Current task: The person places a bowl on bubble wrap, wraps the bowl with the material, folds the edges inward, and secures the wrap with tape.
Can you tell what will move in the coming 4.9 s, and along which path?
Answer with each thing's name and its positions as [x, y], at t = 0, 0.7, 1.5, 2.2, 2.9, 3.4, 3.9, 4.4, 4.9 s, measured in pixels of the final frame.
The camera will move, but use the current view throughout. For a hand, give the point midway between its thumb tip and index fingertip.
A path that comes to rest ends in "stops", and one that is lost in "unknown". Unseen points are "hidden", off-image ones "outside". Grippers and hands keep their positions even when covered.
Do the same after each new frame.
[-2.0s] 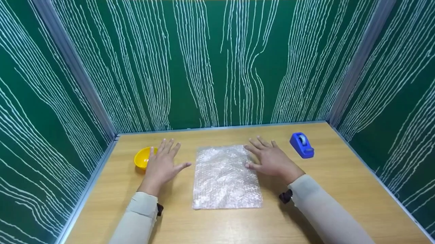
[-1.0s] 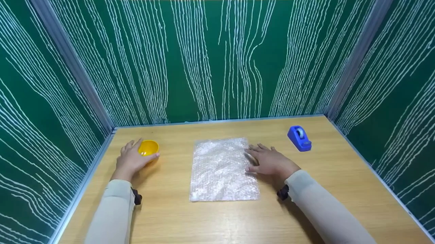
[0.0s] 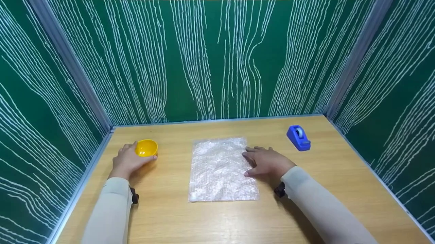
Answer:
yellow plastic bowl: [146, 149] [146, 149] [147, 149] [159, 148] [182, 146] [199, 150] [216, 156] [221, 160] [223, 161]
left hand: [156, 148] [155, 149] [156, 151] [168, 148] [193, 148] [209, 149] [226, 155] [231, 158] [232, 160]

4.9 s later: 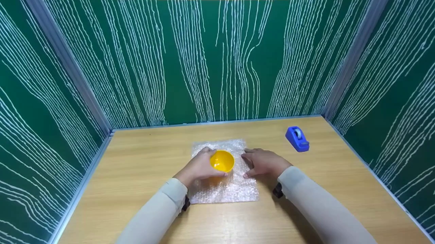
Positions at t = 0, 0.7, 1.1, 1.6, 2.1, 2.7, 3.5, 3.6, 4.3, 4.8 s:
right hand: [250, 164] [250, 164] [250, 164] [252, 165] [260, 173] [262, 190] [263, 193] [263, 192] [262, 185] [259, 180]

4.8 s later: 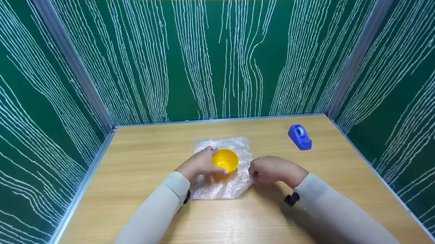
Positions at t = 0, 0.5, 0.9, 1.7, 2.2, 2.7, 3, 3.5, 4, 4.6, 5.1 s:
left hand: [232, 159] [231, 159] [231, 159] [230, 156] [231, 149] [232, 152] [232, 152] stops
right hand: [261, 177] [258, 171] [255, 165] [246, 155] [241, 152] [236, 152] [236, 152] [250, 141] [256, 140] [254, 140] [254, 144]

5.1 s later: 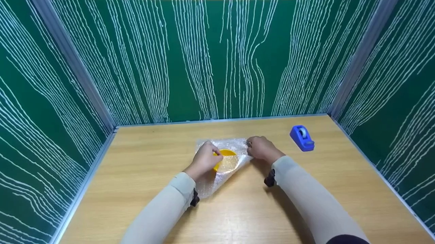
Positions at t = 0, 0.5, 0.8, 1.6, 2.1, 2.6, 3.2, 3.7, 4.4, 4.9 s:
left hand: [230, 155] [230, 156] [230, 156] [230, 155] [230, 156] [230, 155] [230, 155] [231, 155] [230, 155] [211, 139]
right hand: [256, 145] [255, 142] [252, 138] [248, 132] [241, 141] [238, 146] [236, 152] [236, 158] [239, 167] [239, 169]

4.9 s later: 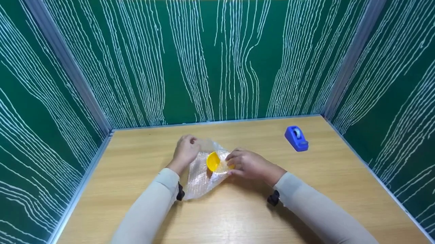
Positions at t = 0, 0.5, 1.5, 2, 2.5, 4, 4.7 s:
left hand: [207, 141] [199, 141] [199, 141] [203, 141] [209, 140] [235, 159] [238, 164]

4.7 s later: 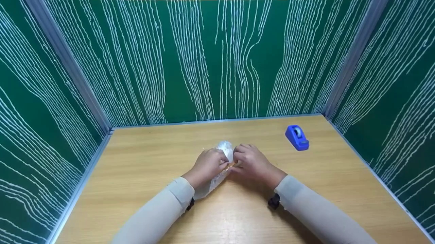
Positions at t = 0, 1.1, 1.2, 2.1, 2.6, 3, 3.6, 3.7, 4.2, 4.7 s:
left hand: [239, 163] [228, 163] [223, 163] [208, 184] [204, 192] [205, 193] [206, 182] [206, 181] [210, 171] [221, 161]

